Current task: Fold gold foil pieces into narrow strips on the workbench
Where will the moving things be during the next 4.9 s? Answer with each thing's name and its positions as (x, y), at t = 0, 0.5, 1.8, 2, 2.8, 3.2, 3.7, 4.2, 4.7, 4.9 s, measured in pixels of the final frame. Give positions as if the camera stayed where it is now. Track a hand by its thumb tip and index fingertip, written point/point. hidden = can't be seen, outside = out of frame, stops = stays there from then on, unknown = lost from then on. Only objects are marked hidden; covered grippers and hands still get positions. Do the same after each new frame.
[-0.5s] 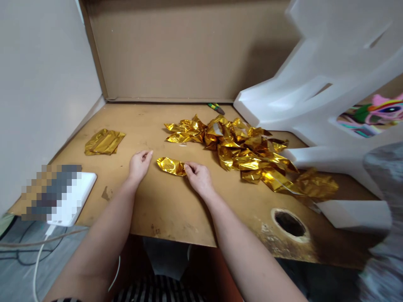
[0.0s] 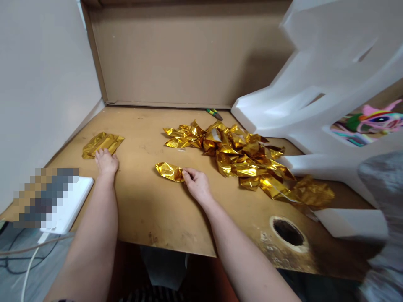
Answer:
small folded gold foil piece: (170, 172) (181, 155) hidden hidden hidden hidden hidden hidden hidden hidden
gold foil sheet with pale paper backing: (103, 144) (105, 145) (146, 151) (168, 167) (172, 165) (174, 168) (168, 164) (168, 171) stops
left hand: (113, 155)/(108, 149) (110, 154)/(109, 151) (139, 150)/(137, 150) (151, 160)/(147, 158) (150, 160)/(152, 149) (157, 167)/(158, 160) (151, 164)/(147, 166) (152, 173)/(144, 175) (156, 171)/(160, 158) (153, 170)/(156, 159)
right hand: (183, 172)/(176, 173) (190, 154)/(189, 160) (176, 167)/(178, 155) (176, 171)/(178, 154) (182, 163)/(182, 162) (181, 162)/(179, 163) (174, 173)/(178, 156) (176, 174)/(172, 168) stops

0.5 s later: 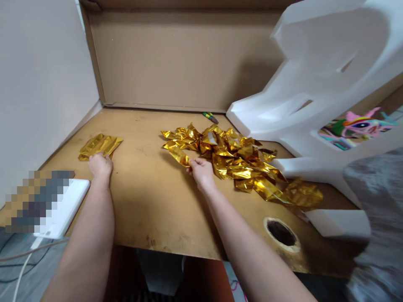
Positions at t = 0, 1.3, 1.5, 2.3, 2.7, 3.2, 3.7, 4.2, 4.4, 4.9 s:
gold foil sheet with pale paper backing: (103, 146) (145, 153) (166, 169) (170, 167) (171, 170) (166, 166) (166, 173) stops
left hand: (108, 155)/(106, 153) (136, 152)/(135, 152) (149, 162)/(145, 159) (148, 161)/(149, 150) (155, 169)/(155, 162) (149, 166)/(145, 167) (150, 175)/(142, 176) (154, 173)/(158, 160) (151, 172)/(154, 161) (166, 184)/(168, 172)
right hand: (188, 156)/(186, 162) (173, 169)/(175, 157) (174, 173)/(176, 156) (179, 165)/(179, 164) (178, 164)/(177, 165) (172, 175)/(175, 158) (173, 176)/(169, 170) (173, 177)/(168, 169) (175, 176)/(171, 167) (179, 174)/(175, 165)

